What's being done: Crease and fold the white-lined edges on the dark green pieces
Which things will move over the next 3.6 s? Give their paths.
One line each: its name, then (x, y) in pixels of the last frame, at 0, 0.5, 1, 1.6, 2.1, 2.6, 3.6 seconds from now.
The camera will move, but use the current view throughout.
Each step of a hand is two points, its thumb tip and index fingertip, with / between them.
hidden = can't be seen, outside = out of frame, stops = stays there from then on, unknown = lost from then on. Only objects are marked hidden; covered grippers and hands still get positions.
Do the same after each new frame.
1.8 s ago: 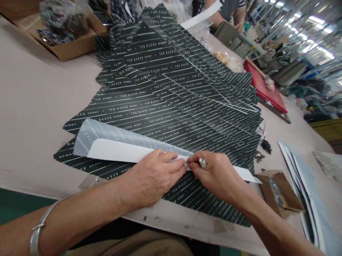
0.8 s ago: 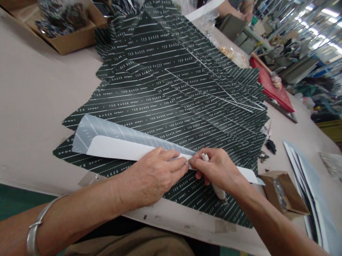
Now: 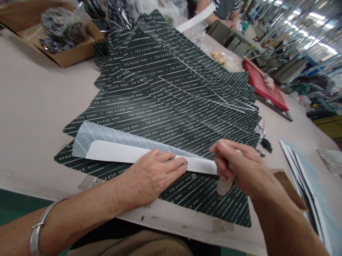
white-handled metal-tipped tool: (227, 178) (211, 162) (213, 160) (214, 158) (190, 150) (195, 156) (244, 173)
right hand: (214, 144)/(213, 157) (246, 137)/(238, 146) (251, 134)/(239, 143) (253, 139)/(237, 148) (173, 122)/(164, 139) (185, 133)/(174, 144) (210, 171)/(197, 157)

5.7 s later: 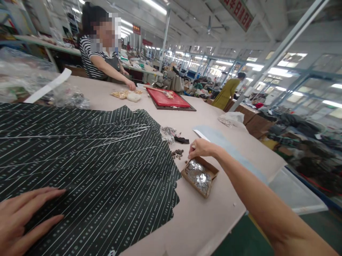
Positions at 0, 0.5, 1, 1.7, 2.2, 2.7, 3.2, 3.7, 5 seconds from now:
white-handled metal-tipped tool: (194, 148) (184, 154) (160, 166) (91, 201) (90, 204) (92, 203) (86, 208) (85, 207) (124, 255)
dark green printed fabric piece with white strip: (75, 210) (75, 210) (86, 238) outside outside outside outside outside (84, 253)
right hand: (190, 157)/(192, 154) (186, 163)/(186, 162) unknown

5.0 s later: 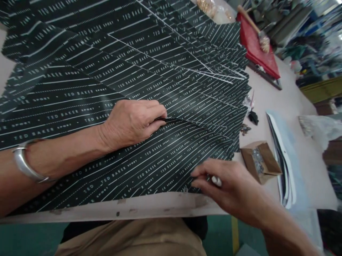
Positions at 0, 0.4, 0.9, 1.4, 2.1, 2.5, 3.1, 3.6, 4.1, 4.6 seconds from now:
white-handled metal-tipped tool: (217, 182) (200, 195) (212, 164) (191, 150) (212, 142) (192, 136) (189, 134) (173, 133) (132, 123) (165, 141)
small silver washer: (185, 189) (182, 172) (178, 150) (162, 140) (163, 141) (163, 140) hidden hidden hidden hidden
left hand: (163, 119)/(161, 119) (165, 124)/(159, 128) (155, 153)/(161, 148) (154, 153)/(163, 146) (153, 152)/(165, 145) (156, 152)/(164, 146) (154, 152)/(164, 146) (155, 153)/(164, 147) (149, 151)/(160, 148) unknown
right hand: (195, 177)/(192, 177) (192, 194)/(187, 198) (184, 153)/(183, 154) (169, 143)/(167, 144) (252, 94)/(237, 102) (224, 106)/(216, 114) (230, 99)/(217, 105) (192, 111)/(174, 112) (103, 98)/(99, 113) (149, 126)/(143, 131)

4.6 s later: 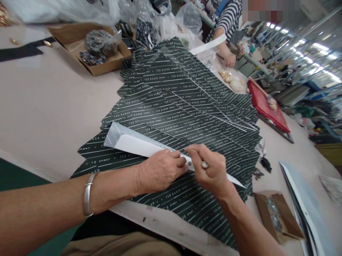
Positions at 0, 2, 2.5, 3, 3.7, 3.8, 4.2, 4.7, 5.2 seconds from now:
white-handled metal-tipped tool: (202, 164) outside outside (277, 184) (295, 189) (314, 188) (248, 190) (231, 182) (225, 193)
dark green printed fabric piece with white strip: hidden outside outside (340, 207) stops
dark green printed fabric piece with white strip: (171, 130) (171, 130) (171, 130) (171, 130) (160, 170) (161, 171) (159, 179) (158, 196) (156, 200)
right hand: (193, 151)/(186, 153) outside (311, 219)/(316, 218) (263, 185)/(259, 182) (270, 174)/(276, 180) (280, 174)/(282, 180) (223, 185)/(227, 192) (208, 177)/(204, 179) (202, 178)/(200, 181)

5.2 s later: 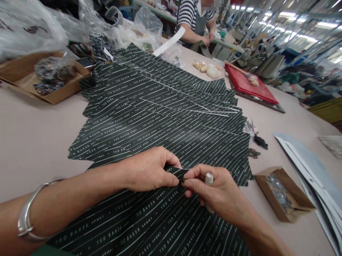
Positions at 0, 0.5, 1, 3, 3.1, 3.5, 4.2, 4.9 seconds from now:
white-handled metal-tipped tool: (209, 191) (208, 192) (210, 206) (318, 226) (317, 221) (307, 207) (207, 184) (205, 173)
dark green printed fabric piece with white strip: (163, 210) (167, 213) (169, 214) (161, 175) (163, 175) (166, 178) (162, 186) (163, 187)
small silver washer: hidden hidden hidden hidden hidden (263, 176) (179, 175) (176, 172)
left hand: (177, 183)/(176, 182) (176, 185)/(179, 186) (185, 187)/(184, 193) (174, 162)/(176, 160) (176, 158)/(176, 160) (177, 169)/(177, 171) (173, 193)/(180, 180) (172, 191)/(180, 178)
right hand: (183, 181)/(184, 184) (189, 184)/(186, 173) (197, 191)/(191, 194) (277, 191)/(282, 198) (282, 189)/(286, 196) (270, 177)/(269, 180) (183, 174)/(181, 178) (183, 172)/(179, 175)

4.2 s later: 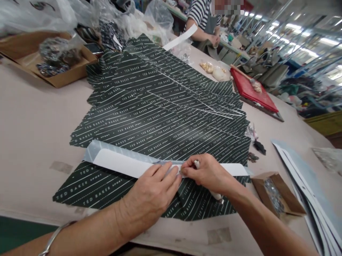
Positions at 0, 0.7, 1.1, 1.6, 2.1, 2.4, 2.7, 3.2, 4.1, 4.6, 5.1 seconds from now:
white-handled metal-tipped tool: (208, 182) (207, 172) (214, 164) (203, 164) (203, 163) (203, 163) (203, 164) (200, 165) (185, 169) (164, 173) (205, 171)
left hand: (175, 188)/(182, 176) (174, 186)/(182, 175) (172, 183)/(181, 175) (175, 184)/(181, 176) (175, 184)/(182, 175) (175, 182)/(182, 174) (175, 182)/(182, 175) (174, 184)/(181, 176) (173, 185)/(178, 181) (173, 182)/(180, 176) (174, 185)/(176, 183)
right hand: (185, 171)/(182, 174) (185, 169)/(180, 171) (234, 130)/(230, 133) (222, 139)/(220, 141) (223, 138)/(219, 140) (220, 141)/(218, 141) (220, 141)/(218, 142) (228, 144)/(221, 145) (176, 158)/(163, 154) (149, 158)/(134, 161) (223, 147)/(214, 147)

